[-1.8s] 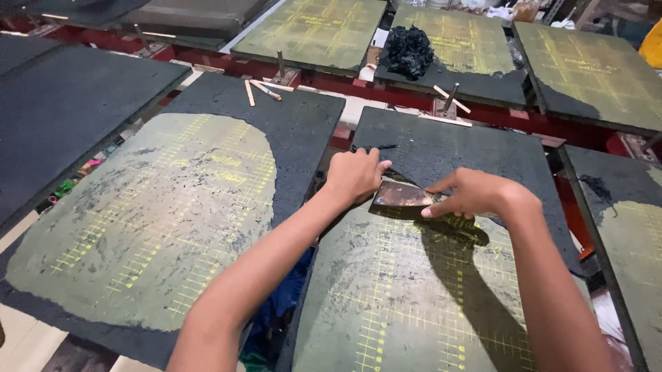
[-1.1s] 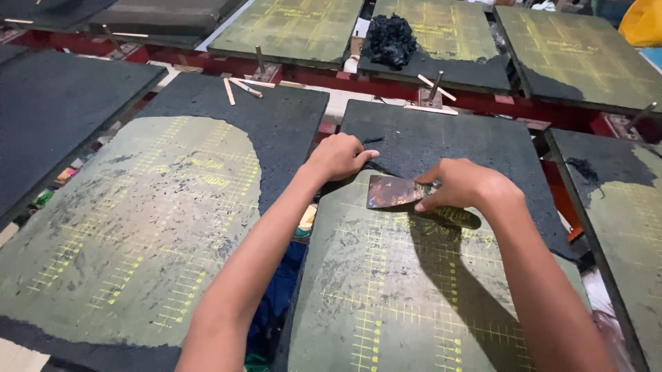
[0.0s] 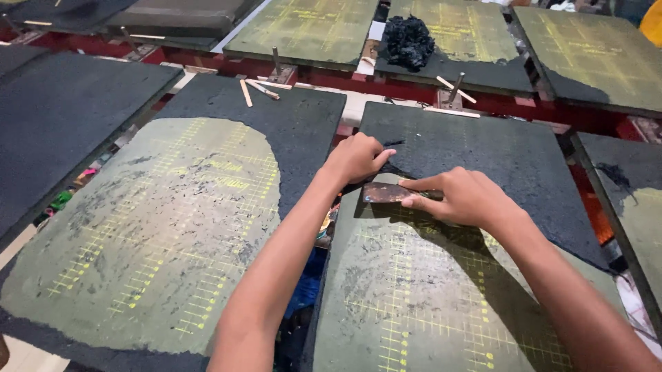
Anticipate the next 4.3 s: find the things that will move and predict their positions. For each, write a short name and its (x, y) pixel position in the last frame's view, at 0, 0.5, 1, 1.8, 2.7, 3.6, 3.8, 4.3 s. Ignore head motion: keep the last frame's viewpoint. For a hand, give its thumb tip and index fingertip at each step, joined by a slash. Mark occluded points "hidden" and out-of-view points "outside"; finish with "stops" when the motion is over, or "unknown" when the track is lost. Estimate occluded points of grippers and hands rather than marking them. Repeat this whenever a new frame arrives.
metal scraper with a stained white handle: (403, 193) (403, 196) (403, 194) (419, 183) (454, 182) (538, 289) (547, 298) hidden
left hand: (391, 152)/(370, 168) (388, 153)/(376, 165) (387, 153)/(375, 165) (384, 151)/(375, 164) (396, 147)/(363, 157) (388, 120)/(363, 138) (397, 131)/(380, 139) (413, 180)/(412, 175)
right hand: (407, 203)/(403, 189) (407, 205)/(404, 190) (406, 204)/(404, 190) (424, 195)/(425, 184) (443, 181)/(455, 188) (592, 328)/(566, 307) (579, 350)/(582, 326) (486, 227)/(472, 235)

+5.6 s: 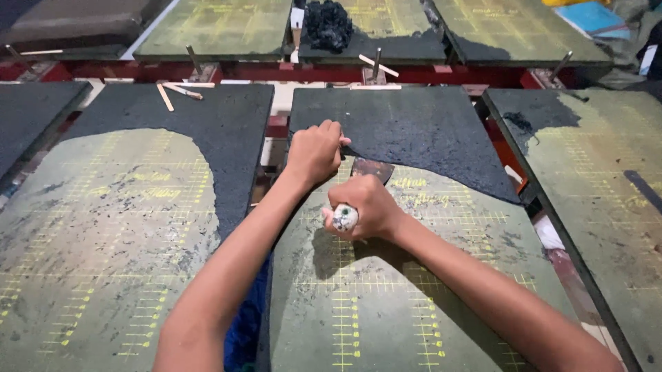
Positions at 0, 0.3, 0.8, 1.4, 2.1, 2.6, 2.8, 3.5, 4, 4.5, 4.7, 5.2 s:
metal scraper with a stained white handle: (357, 194) (358, 180) (369, 159) (365, 184) (375, 151) (384, 169) (386, 176) (400, 138) (418, 173) (416, 181) (439, 138) (443, 193)
left hand: (344, 141)/(333, 139) (345, 144)/(345, 127) (394, 190)/(409, 127) (385, 185)/(394, 141) (371, 165)/(404, 125) (376, 175)/(403, 144) (382, 177)/(403, 142) (389, 162)/(399, 154) (414, 186)/(441, 149) (420, 171)/(443, 146) (427, 158)/(434, 149) (453, 197)/(477, 163)
right hand: (322, 211)/(341, 213) (334, 182)/(353, 185) (383, 170)/(391, 169) (384, 177)/(389, 155) (389, 161)/(399, 145) (398, 178)/(404, 167) (400, 170)/(402, 156) (401, 157)/(413, 156) (422, 183)/(440, 172) (429, 176)/(435, 163) (437, 161)/(453, 154) (460, 189)/(467, 165)

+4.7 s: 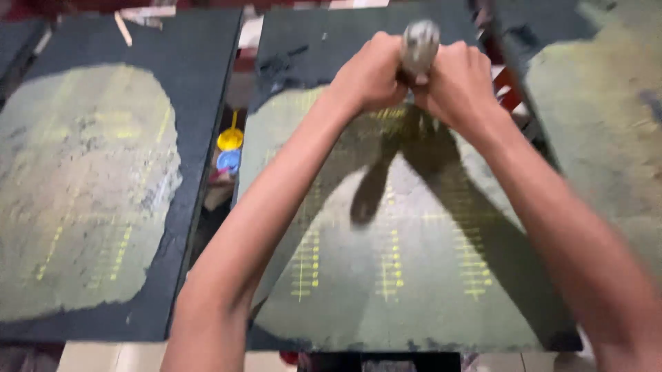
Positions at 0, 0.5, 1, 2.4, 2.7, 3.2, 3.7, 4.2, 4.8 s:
metal scraper with a stained white handle: (418, 58) (421, 123) (438, 69) (528, 127) (524, 146) (548, 111) (528, 134) (547, 139) (537, 140)
left hand: (403, 82)/(412, 71) (427, 124)/(456, 83) (425, 100)/(427, 88) (497, 147)/(509, 127) (489, 149)/(520, 112) (518, 119)/(539, 90) (501, 138)/(530, 112) (511, 128)/(541, 106) (505, 141)/(554, 102)
right hand: (417, 86)/(436, 77) (443, 119)/(452, 91) (449, 100)/(457, 81) (515, 154)/(522, 144) (509, 151)/(525, 145) (526, 121)/(542, 104) (514, 147)/(521, 135) (517, 139)/(532, 128) (528, 150)/(534, 146)

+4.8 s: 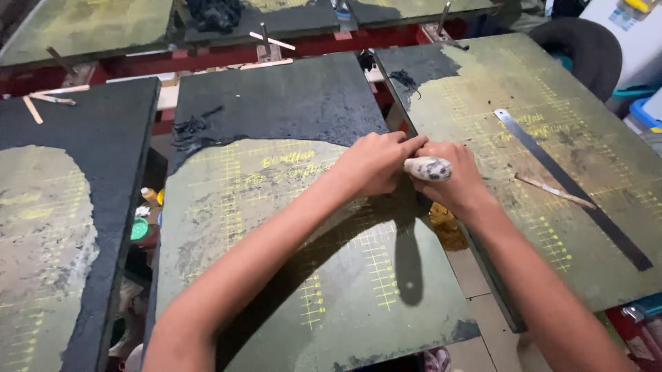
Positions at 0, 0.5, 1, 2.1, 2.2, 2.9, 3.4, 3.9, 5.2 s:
metal scraper with a stained white handle: (421, 167) (421, 168) (414, 152) (416, 152) (408, 161) (407, 134) (394, 153) (397, 158) (396, 135)
left hand: (395, 172)/(422, 137) (391, 159)/(421, 131) (394, 170)/(423, 137) (391, 169)/(415, 138) (384, 162)/(416, 130) (389, 157)/(397, 139) (376, 158)/(405, 126) (373, 152)/(403, 125) (387, 148)/(398, 124)
right hand: (419, 175)/(423, 171) (413, 176)/(421, 163) (413, 169)/(423, 166) (405, 169)/(420, 169) (408, 169)/(417, 165) (403, 162)/(414, 157) (397, 163)/(405, 159) (398, 167)/(401, 163) (396, 153)/(407, 153)

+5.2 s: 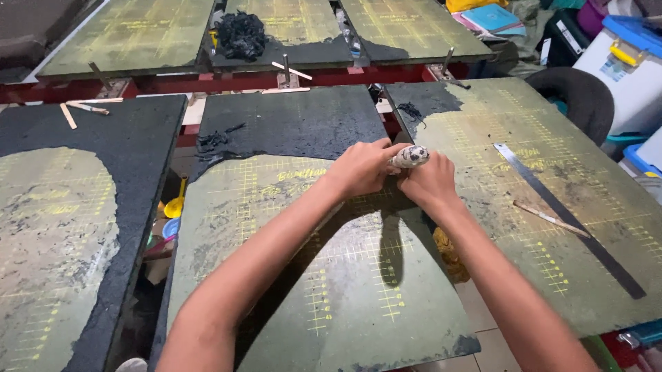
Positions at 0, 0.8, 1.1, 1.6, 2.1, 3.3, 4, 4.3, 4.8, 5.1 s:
metal scraper with a stained white handle: (404, 158) (405, 148) (415, 139) (390, 169) (397, 173) (401, 171) (395, 172) (403, 147) (421, 159) (423, 171)
left hand: (396, 170)/(407, 149) (393, 162)/(405, 141) (400, 155)/(407, 137) (375, 182)/(403, 152) (370, 178)/(401, 148) (378, 171)/(402, 146) (369, 167)/(398, 144) (379, 161)/(396, 148) (398, 178)/(408, 161) (396, 180)/(420, 149)
right hand: (404, 175)/(414, 176) (403, 165)/(412, 163) (407, 164)/(417, 156) (389, 184)/(403, 177) (397, 184)/(400, 178) (401, 182)/(400, 174) (396, 173)/(398, 172) (404, 164)/(406, 154) (424, 185)/(421, 170) (414, 180)/(417, 176)

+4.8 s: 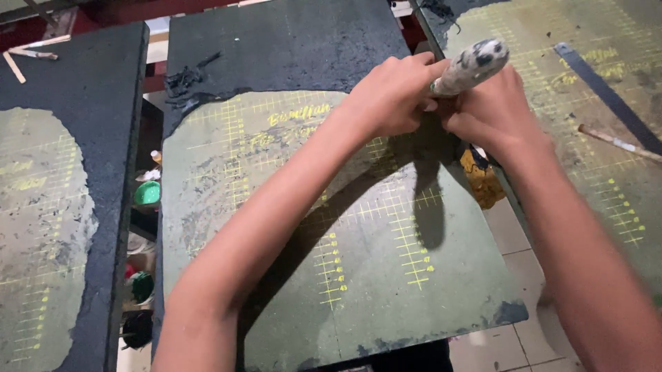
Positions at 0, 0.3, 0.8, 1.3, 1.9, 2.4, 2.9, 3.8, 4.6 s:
metal scraper with a stained white handle: (457, 76) (459, 93) (464, 73) (476, 65) (466, 71) (461, 79) (467, 73) (458, 93) (460, 94)
left hand: (424, 106)/(439, 81) (420, 109)/(456, 62) (421, 96)/(461, 59) (437, 103)/(454, 83) (431, 95)/(449, 85) (435, 103)/(443, 88) (440, 97)/(451, 83) (426, 96)/(476, 60) (428, 102)/(473, 60)
right hand: (459, 113)/(456, 92) (444, 106)/(449, 101) (465, 101)/(457, 91) (462, 106)/(476, 99) (470, 103)/(478, 95) (460, 105)/(475, 106) (456, 102)/(461, 92) (453, 106)/(451, 94) (445, 103)/(460, 107)

